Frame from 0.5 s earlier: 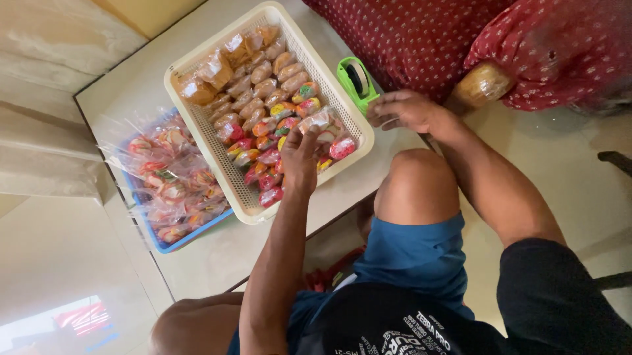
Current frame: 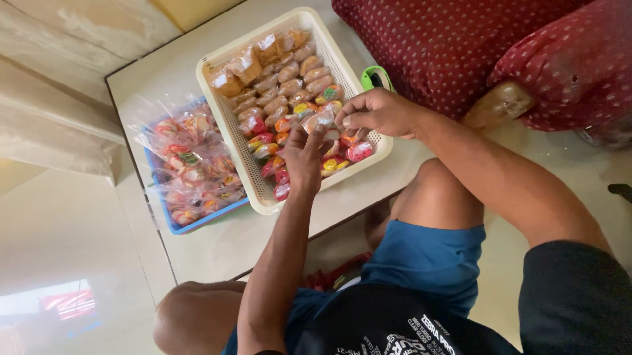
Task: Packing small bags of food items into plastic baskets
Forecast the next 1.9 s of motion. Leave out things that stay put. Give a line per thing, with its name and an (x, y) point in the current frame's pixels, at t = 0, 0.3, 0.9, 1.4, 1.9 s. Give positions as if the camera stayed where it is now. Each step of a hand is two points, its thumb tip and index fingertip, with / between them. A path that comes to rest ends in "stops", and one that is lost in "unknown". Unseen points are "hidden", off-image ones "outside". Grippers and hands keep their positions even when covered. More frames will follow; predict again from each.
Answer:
plastic-wrapped brown pastry: (320, 120) (312, 125) stops
left hand: (321, 126)/(316, 123) (313, 132)/(300, 119) (317, 137)/(305, 122) (311, 137)/(297, 120) (307, 134)/(302, 116)
right hand: (344, 124)/(337, 121) (323, 133)/(322, 133) (317, 130)/(321, 132) (306, 130)/(325, 132) (312, 122)/(321, 123)

